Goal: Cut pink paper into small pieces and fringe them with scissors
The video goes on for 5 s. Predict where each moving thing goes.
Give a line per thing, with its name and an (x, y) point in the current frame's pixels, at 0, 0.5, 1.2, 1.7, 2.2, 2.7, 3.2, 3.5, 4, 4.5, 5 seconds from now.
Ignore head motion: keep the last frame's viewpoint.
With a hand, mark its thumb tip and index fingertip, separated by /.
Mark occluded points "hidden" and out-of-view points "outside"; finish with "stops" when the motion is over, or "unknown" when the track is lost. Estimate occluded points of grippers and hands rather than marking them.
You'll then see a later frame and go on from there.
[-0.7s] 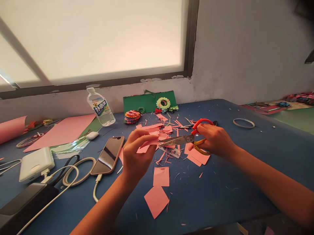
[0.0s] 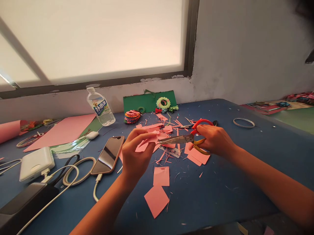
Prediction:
scissors with red and yellow handles: (190, 138) (190, 138) (190, 138) (193, 130) (191, 137) (190, 138) (190, 138) (190, 139) (191, 138) (189, 140) (189, 140)
small pink paper square: (150, 139) (150, 139) (150, 140) (149, 143) (154, 144) (154, 146) (153, 146) (153, 146) (156, 144) (158, 147) (157, 147)
left hand: (152, 139)/(158, 136) (154, 140)/(159, 136) (154, 140)/(160, 136) (158, 139)/(162, 142) (163, 144)/(166, 142) (164, 146)/(170, 142) (163, 146)/(167, 143) (164, 145)/(169, 142) (164, 144)/(167, 143) (169, 146)/(172, 148) (168, 146)/(172, 148)
right hand: (188, 145)/(196, 135) (188, 146)/(196, 136) (188, 142)/(196, 135) (189, 138)/(202, 136) (188, 144)/(196, 135) (188, 146)/(194, 132) (188, 148)/(195, 135) (188, 147)/(195, 136) (189, 146)/(197, 137) (187, 150)/(195, 139) (188, 148)/(197, 142)

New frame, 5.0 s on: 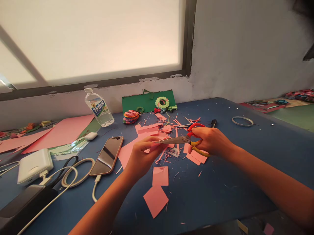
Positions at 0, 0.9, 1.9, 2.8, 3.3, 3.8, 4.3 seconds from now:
scissors with red and yellow handles: (187, 140) (187, 141) (190, 132) (185, 142) stops
small pink paper square: (155, 148) (156, 148) (152, 141) (154, 140) (157, 142) (162, 146) (161, 145)
left hand: (166, 146)/(171, 147) (167, 146)/(171, 148) (158, 136)/(160, 139) (156, 133)/(156, 134) (159, 136)/(159, 135) (165, 140)/(163, 143) (163, 140)/(161, 142)
right hand: (186, 147)/(195, 141) (186, 146)/(193, 141) (187, 139)/(197, 135) (183, 149)/(190, 148) (183, 150)/(188, 149) (184, 150)/(189, 149) (186, 147)/(190, 147)

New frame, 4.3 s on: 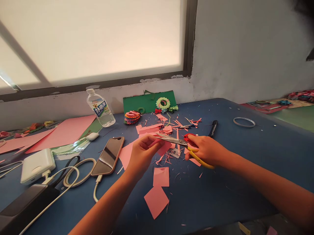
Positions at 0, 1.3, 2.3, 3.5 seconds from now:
small pink paper square: (162, 146) (164, 147) (164, 145) (172, 176)
left hand: (164, 141)/(162, 143) (165, 144)/(165, 144) (166, 141)/(165, 142) (112, 146)/(100, 142)
right hand: (187, 148)/(191, 148) (187, 148)/(191, 148) (185, 147)/(187, 148) (188, 141)/(193, 144)

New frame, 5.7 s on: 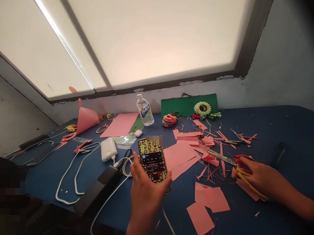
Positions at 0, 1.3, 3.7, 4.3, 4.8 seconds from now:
smartphone: (153, 162) (150, 169) (168, 175) (161, 146) (163, 152)
left hand: (165, 168)/(133, 151) (152, 150)/(145, 160) (150, 167)/(177, 157) (159, 146)/(176, 137) (160, 148)/(178, 148)

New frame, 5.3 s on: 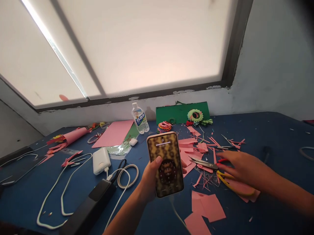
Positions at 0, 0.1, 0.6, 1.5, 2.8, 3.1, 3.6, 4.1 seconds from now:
smartphone: (166, 164) (166, 163) (159, 160) (160, 161) (139, 178) (146, 180) (150, 186) (149, 183)
left hand: (162, 156)/(178, 154) (161, 154)/(178, 153) (157, 155)/(167, 149) (162, 155)/(172, 151) (147, 163)/(142, 164) (153, 188)/(138, 165) (150, 193)/(138, 170) (147, 197)/(136, 177)
right hand: (213, 160)/(210, 153) (205, 153)/(198, 143) (159, 140)/(166, 133) (165, 139)/(170, 132) (239, 175)/(233, 167) (238, 180)/(232, 169) (239, 177)/(235, 170) (238, 179)/(234, 169)

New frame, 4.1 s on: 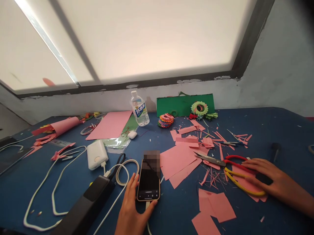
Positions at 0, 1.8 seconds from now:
smartphone: (149, 177) (140, 169)

